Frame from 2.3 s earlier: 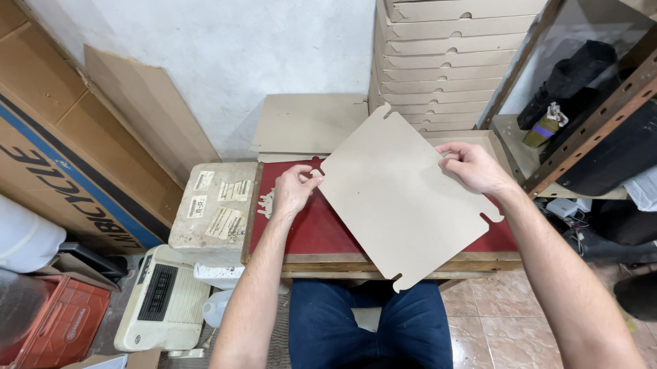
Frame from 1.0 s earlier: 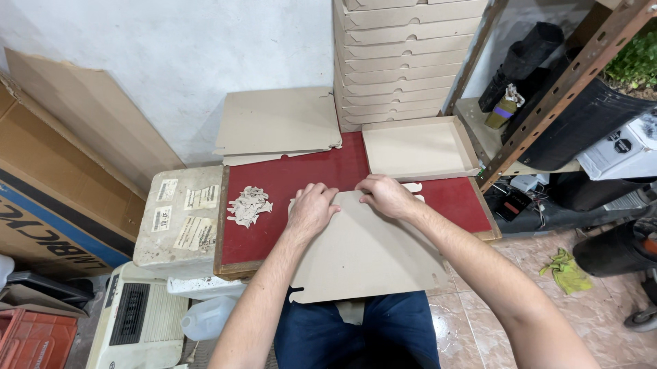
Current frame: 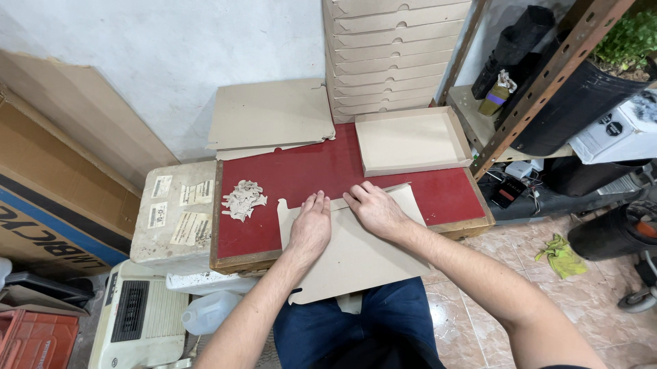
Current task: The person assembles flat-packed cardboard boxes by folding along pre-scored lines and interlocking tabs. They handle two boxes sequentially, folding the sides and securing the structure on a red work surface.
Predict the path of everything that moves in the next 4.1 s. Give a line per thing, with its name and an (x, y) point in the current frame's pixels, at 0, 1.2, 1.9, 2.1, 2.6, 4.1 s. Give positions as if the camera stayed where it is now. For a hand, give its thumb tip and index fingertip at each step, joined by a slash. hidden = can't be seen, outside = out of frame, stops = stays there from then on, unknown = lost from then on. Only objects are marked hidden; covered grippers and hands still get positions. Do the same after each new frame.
die-cut cardboard box blank: (354, 243) (355, 243) (356, 242) (354, 245) (342, 265) (380, 263)
left hand: (325, 215)/(325, 200) (338, 223)/(337, 206) (326, 222)/(310, 207) (329, 221)/(310, 208) (340, 212)/(329, 193) (337, 217)/(330, 193)
right hand: (353, 204)/(347, 197) (356, 222)/(354, 206) (383, 215)/(401, 188) (377, 217)/(394, 190) (343, 224)/(347, 191) (349, 223)/(336, 187)

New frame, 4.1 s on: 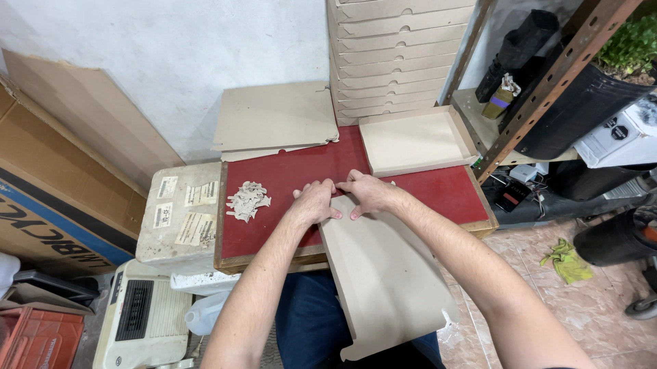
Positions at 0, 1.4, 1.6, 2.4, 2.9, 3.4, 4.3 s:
die-cut cardboard box blank: (382, 263) (376, 271) (376, 270) (379, 270) (382, 269) (377, 261) (367, 240)
left hand: (340, 218)/(333, 193) (329, 224)/(328, 220) (326, 226)/(330, 209) (328, 218)/(333, 209) (346, 221)/(346, 215) (324, 226)/(317, 223) (342, 193)/(334, 181)
right hand: (351, 223)/(339, 187) (360, 205)/(358, 203) (367, 205)/(363, 202) (387, 200)/(393, 204) (377, 205)/(379, 206) (374, 216)/(377, 196) (344, 209)/(341, 204)

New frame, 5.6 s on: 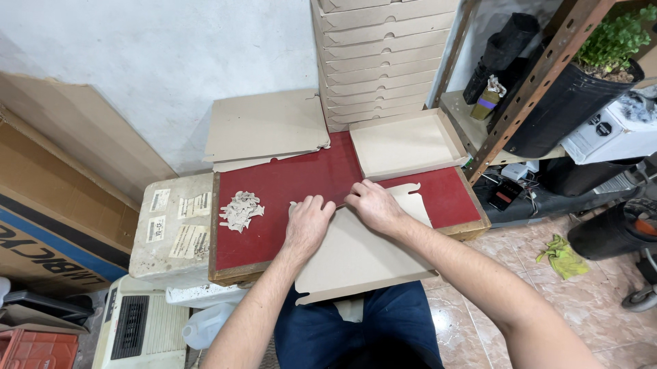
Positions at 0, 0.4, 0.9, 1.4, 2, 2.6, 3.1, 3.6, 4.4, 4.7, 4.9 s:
die-cut cardboard box blank: (362, 244) (367, 248) (367, 247) (366, 249) (370, 248) (356, 278) (354, 271) stops
left hand: (328, 216)/(325, 215) (323, 218)/(326, 213) (325, 214)/(321, 218) (372, 215)/(369, 212) (318, 224)/(317, 221) (332, 208)/(333, 189) (331, 206)/(328, 193) (336, 216)/(329, 194) stops
right hand: (352, 202)/(353, 205) (372, 206)/(369, 203) (406, 208)/(403, 204) (384, 221)/(383, 214) (401, 214)/(413, 205) (348, 220)/(343, 205) (340, 214)/(342, 196) (348, 213)/(347, 197) (347, 214)/(345, 193) stops

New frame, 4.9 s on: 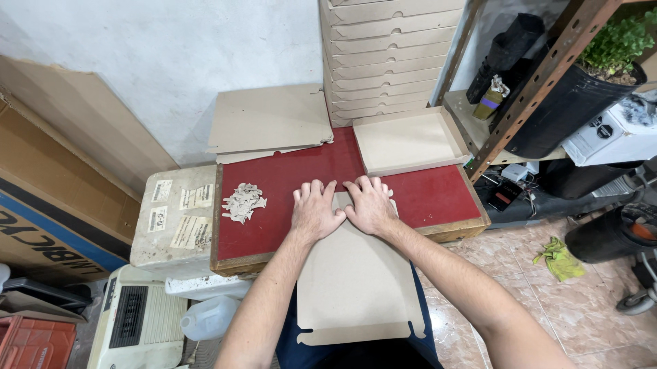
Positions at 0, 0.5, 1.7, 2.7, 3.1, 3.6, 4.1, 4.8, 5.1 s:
left hand: (339, 214)/(333, 185) (339, 214)/(334, 187) (338, 213)/(334, 189) (339, 214)/(333, 190) (339, 214)/(333, 190) (337, 214)/(333, 191) (338, 214)/(332, 195) (330, 212)/(331, 210) (329, 216)/(331, 212)
right hand: (351, 208)/(347, 186) (351, 207)/(348, 184) (351, 208)/(348, 183) (351, 208)/(349, 186) (351, 208)/(348, 186) (351, 208)/(346, 191) (350, 208)/(348, 192) (355, 208)/(355, 207) (366, 206)/(366, 204)

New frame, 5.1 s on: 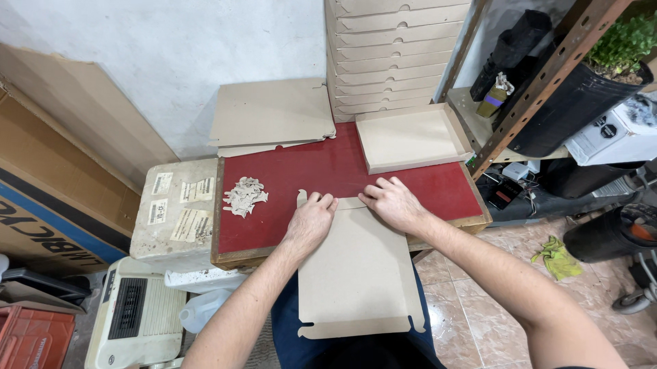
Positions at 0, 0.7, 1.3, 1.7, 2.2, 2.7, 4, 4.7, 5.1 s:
die-cut cardboard box blank: (356, 264) (364, 267) (388, 241) (387, 234) (386, 235) (387, 235) (383, 235) stops
left hand: (330, 211)/(333, 208) (329, 215)/(326, 214) (334, 201)/(329, 189) (320, 193)/(323, 184) (321, 192)/(326, 188) (327, 197)/(334, 188) (322, 193)/(326, 188) (322, 194)/(325, 190) (317, 193)/(320, 190)
right hand: (368, 202)/(367, 199) (387, 207)/(385, 191) (347, 197)/(339, 184) (339, 193)/(336, 191) (342, 194)/(338, 192) (346, 196)/(339, 186) (335, 194)/(334, 192) (331, 194)/(334, 195) (378, 193)/(380, 195)

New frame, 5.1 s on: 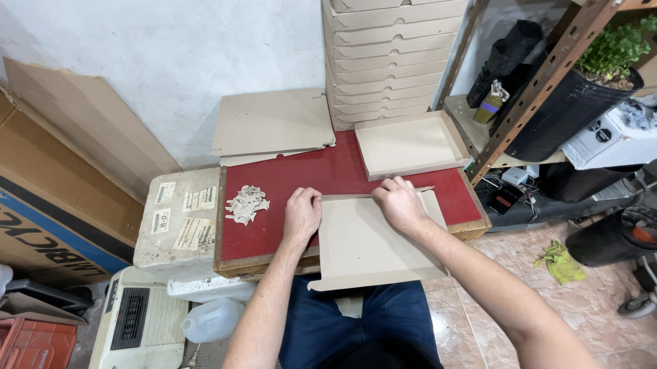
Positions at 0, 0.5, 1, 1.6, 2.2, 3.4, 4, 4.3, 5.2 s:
die-cut cardboard box blank: (379, 238) (381, 242) (350, 261) (355, 268) (373, 256) stops
left hand: (316, 198)/(319, 196) (315, 209)/(316, 209) (345, 212)/(345, 208) (327, 217)/(326, 220) (321, 198)/(323, 191) (323, 198)/(329, 193) (326, 196)/(333, 192) (324, 196)/(329, 192) (320, 197)/(325, 192)
right hand: (376, 198)/(379, 200) (397, 195)/(394, 199) (355, 205)/(358, 211) (345, 212)/(361, 186) (338, 197)/(337, 191) (341, 200)/(337, 194) (344, 201)/(337, 193) (344, 200)/(338, 192) (337, 200)/(338, 198)

